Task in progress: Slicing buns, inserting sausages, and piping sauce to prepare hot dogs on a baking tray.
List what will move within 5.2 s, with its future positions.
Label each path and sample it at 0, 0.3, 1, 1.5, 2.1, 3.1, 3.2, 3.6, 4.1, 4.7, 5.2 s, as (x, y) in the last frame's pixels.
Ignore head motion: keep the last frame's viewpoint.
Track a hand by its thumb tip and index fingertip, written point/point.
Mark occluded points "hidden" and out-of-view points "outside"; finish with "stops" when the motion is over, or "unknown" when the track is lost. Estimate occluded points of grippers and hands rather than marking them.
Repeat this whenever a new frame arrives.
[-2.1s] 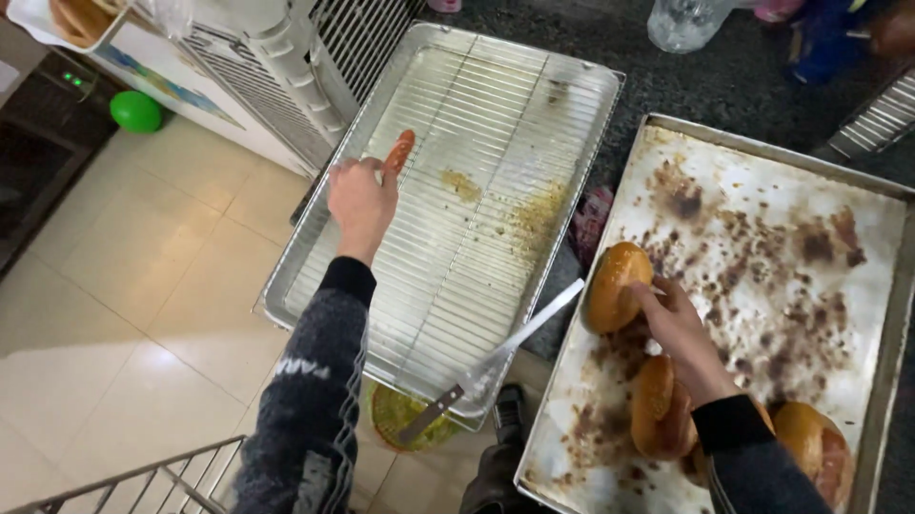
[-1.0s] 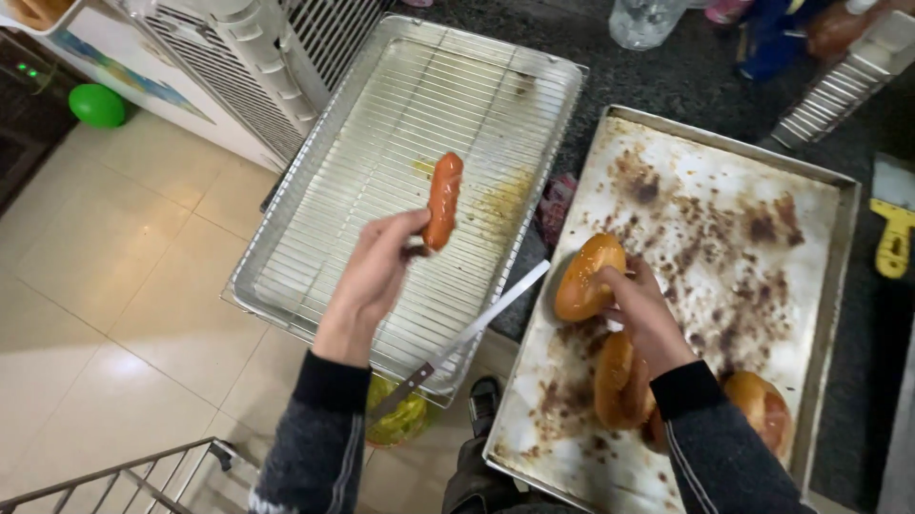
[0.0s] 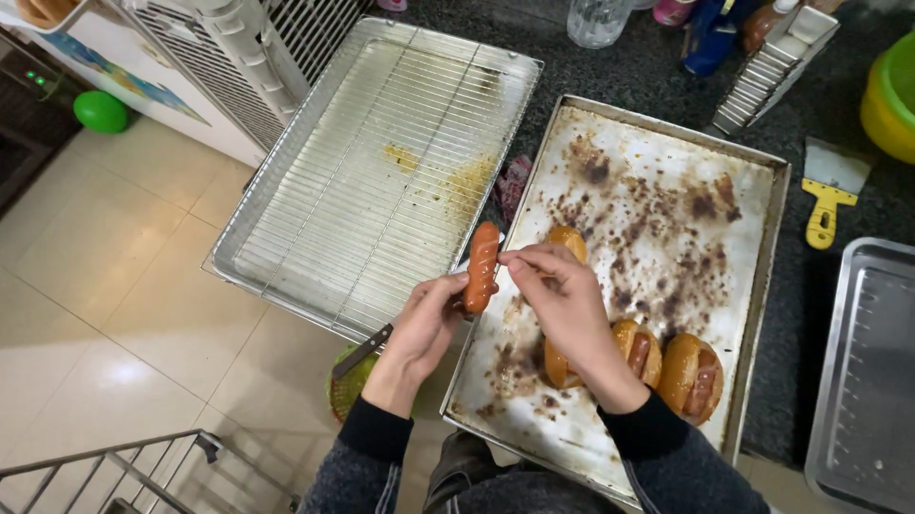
scored red sausage: (482, 267) (484, 273) (478, 271) (450, 280) (444, 304) (374, 372) (400, 352) (456, 323) (494, 302) (604, 318) (586, 326)
golden sesame bun: (566, 248) (566, 248) (566, 248) (566, 248) (566, 248) (566, 248) (566, 248) (556, 264) (562, 251) (581, 325) (585, 331)
left hand: (466, 276)/(476, 291) (473, 283)/(480, 292) (466, 288)/(474, 295) (433, 292)/(465, 300) (430, 313)/(462, 320) (376, 385)/(388, 388) (406, 364)/(410, 368) (454, 342)/(457, 348) (489, 322)/(486, 328) (582, 347)/(572, 331) (574, 349)/(558, 332)
right hand: (513, 264)/(504, 257) (501, 278)/(501, 269) (495, 293)/(499, 291) (505, 272)/(502, 274) (476, 273)/(477, 278) (492, 299)/(491, 294) (565, 251)/(571, 243) (564, 254)/(593, 249) (556, 246)/(584, 235) (589, 331)/(592, 300) (599, 336)/(613, 312)

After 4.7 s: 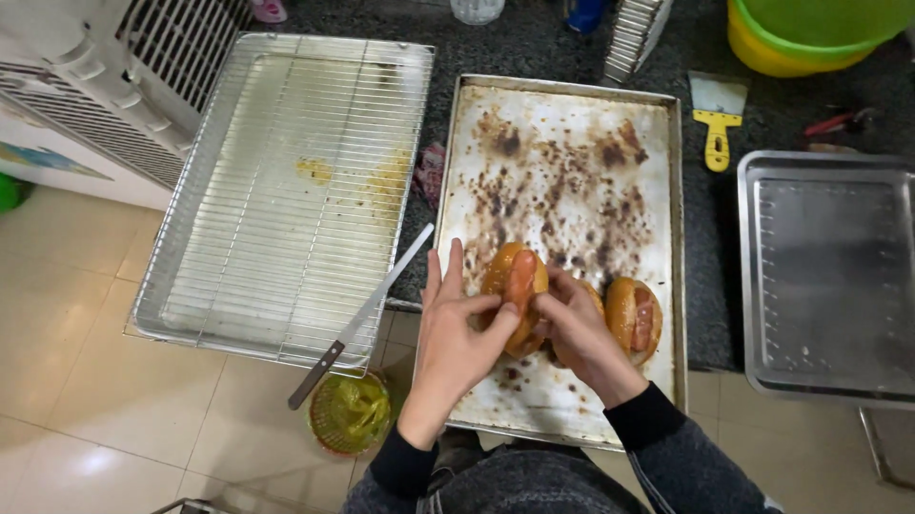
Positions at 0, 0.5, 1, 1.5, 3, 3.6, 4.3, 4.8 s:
scored red sausage: (518, 286) (509, 295) (496, 279) (463, 307) (451, 301) stops
golden sesame bun: (515, 296) (516, 300) (502, 279) (464, 307) (470, 300) stops
left hand: (516, 317)/(507, 304) (511, 321)/(494, 308) (473, 297)/(467, 276) (453, 323)/(441, 308) (877, 423)/(874, 374) outside outside outside
right hand: (525, 300)/(524, 269) (536, 301)/(547, 275) (511, 268)/(531, 250) (469, 304)/(486, 282) outside outside outside outside

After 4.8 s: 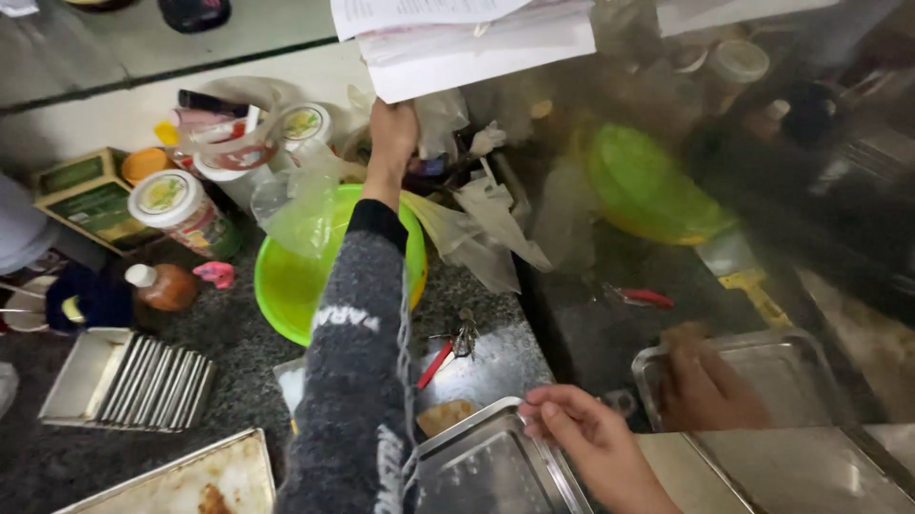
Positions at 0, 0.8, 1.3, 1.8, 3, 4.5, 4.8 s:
piping bag of cream sauce: (429, 121) outside outside outside outside hidden hidden
left hand: (406, 83)/(402, 73) outside outside unknown
right hand: (548, 409)/(529, 401) outside outside outside outside outside outside

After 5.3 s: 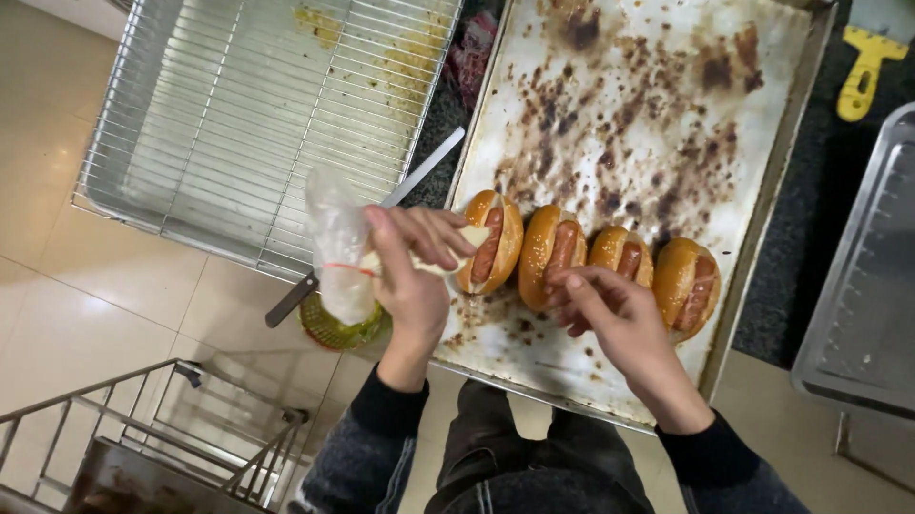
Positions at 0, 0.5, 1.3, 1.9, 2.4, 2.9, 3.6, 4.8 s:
piping bag of cream sauce: (393, 260) (412, 257) (390, 266) (386, 316) (446, 290) (491, 264) (465, 299) (582, 296)
left hand: (358, 217)/(424, 256) (419, 206)/(464, 246) (396, 221)/(439, 267) (384, 271)/(434, 310) (458, 248)/(503, 289) (552, 231)/(559, 270) (492, 264)/(515, 308) (628, 252)/(636, 285)
right hand: (574, 280)/(558, 279) (579, 271)/(560, 276) (575, 275)/(554, 277) (568, 280)/(548, 287) (608, 281)/(585, 284) (629, 288)/(603, 286) (626, 297)/(604, 291) (712, 314)/(684, 313)

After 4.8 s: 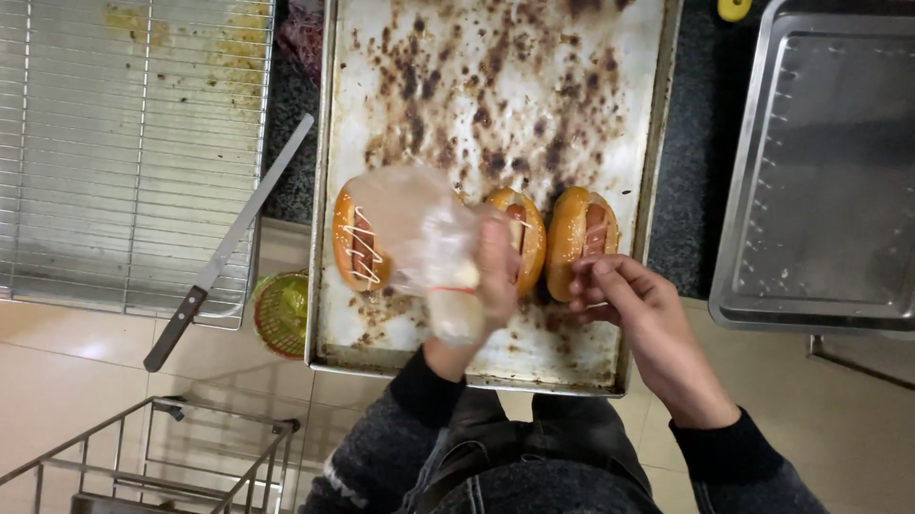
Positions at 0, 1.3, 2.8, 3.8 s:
piping bag of cream sauce: (452, 274) (403, 308) (523, 308) (467, 277)
left hand: (487, 218)/(510, 250) (404, 273)/(469, 300) (575, 286)/(590, 328) (348, 206)/(415, 275)
right hand: (601, 263)/(578, 266) (649, 255)/(621, 257) (677, 266)/(652, 265) (630, 303)/(610, 273)

